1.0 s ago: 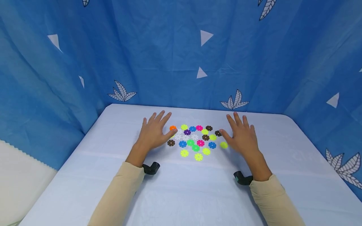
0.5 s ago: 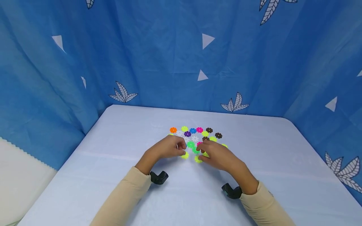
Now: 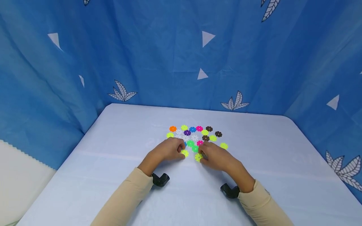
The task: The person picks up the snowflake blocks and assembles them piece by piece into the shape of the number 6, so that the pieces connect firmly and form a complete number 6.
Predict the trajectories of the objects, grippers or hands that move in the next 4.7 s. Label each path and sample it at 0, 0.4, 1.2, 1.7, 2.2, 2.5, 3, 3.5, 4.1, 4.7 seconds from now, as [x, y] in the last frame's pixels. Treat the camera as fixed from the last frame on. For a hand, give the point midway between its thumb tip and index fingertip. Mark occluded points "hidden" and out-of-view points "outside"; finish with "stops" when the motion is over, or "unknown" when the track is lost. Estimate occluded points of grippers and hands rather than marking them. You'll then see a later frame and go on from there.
yellow snowflake block: [185, 153] [185, 152] [186, 155] [189, 157] stops
left hand: [184, 156] [185, 155] [185, 157] [188, 156] [189, 157] [189, 157] [190, 158] [190, 159] [192, 159] [194, 159]
right hand: [200, 161] [198, 159] [197, 160] [198, 161] [198, 161] [197, 162] [196, 163] [199, 159] [218, 153] [226, 148]

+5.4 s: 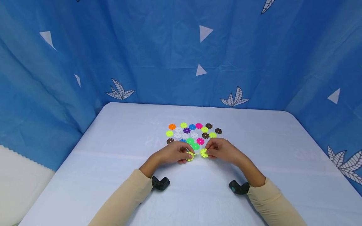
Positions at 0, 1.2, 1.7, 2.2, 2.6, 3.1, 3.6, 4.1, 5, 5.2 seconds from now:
yellow snowflake block: [191, 156] [189, 158] [190, 158] [191, 159] [191, 159] [191, 158] [190, 161] [190, 165] stops
yellow snowflake block: [204, 153] [200, 156] [201, 154] [200, 152] [200, 152] [199, 153] [198, 154] [197, 156] stops

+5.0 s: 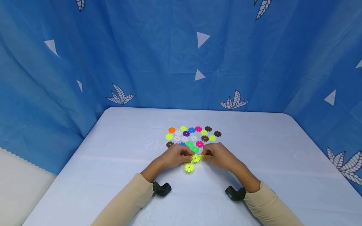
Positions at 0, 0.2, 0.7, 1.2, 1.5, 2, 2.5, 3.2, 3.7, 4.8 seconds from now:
blue snowflake block: hidden hidden hidden [211, 146] [213, 148] [207, 154] [204, 155] [202, 157] [202, 157] [198, 154]
right hand: [202, 160] [201, 160] [206, 153] [212, 149] [215, 150] [209, 153] [206, 155] [204, 157] [204, 157] [202, 148]

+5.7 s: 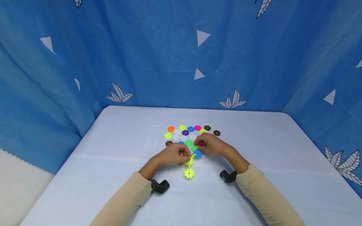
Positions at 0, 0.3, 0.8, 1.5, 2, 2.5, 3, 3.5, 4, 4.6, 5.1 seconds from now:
green snowflake block: [194, 148] [199, 147] [206, 152] [204, 153] [203, 153] [202, 153] [200, 154] stops
right hand: [196, 150] [201, 149] [208, 155] [206, 156] [205, 157] [203, 157] [201, 157] [200, 157] [199, 157] [202, 153] [201, 144]

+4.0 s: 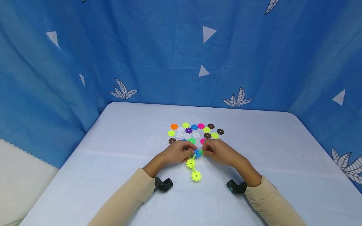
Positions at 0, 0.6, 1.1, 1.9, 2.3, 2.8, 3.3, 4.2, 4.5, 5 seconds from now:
pink snowflake block: [203, 141] [203, 141] [203, 141] [207, 146] [207, 148] [205, 150] [203, 151] stops
right hand: [203, 156] [205, 151] [205, 143] [209, 146] [209, 147] [207, 149] [206, 152] [205, 152] stops

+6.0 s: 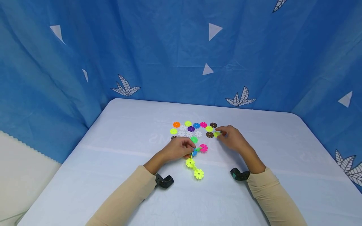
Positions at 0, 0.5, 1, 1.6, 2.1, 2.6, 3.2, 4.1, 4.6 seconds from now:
yellow snowflake block: [195, 168] [195, 168] [195, 168] [196, 168] [197, 168] [198, 171] [198, 172] [197, 174] [197, 175]
yellow snowflake block: [190, 163] [190, 163] [190, 162] [191, 163] [191, 163] [193, 166] [192, 169] stops
yellow snowflake block: [192, 156] [191, 156] [192, 155] [192, 155] [192, 156] [193, 159] [191, 162] stops
blue snowflake block: [195, 153] [194, 153] [194, 152] [194, 152] [194, 152] [193, 154] [191, 156] [191, 157] [189, 159]
yellow snowflake block: [217, 134] [219, 138] [216, 145] [209, 147] [208, 146] [208, 146] [205, 148] stops
right hand: [217, 135] [218, 140] [216, 146] [210, 149] [210, 149] [209, 150] [207, 152] [205, 153] [205, 154]

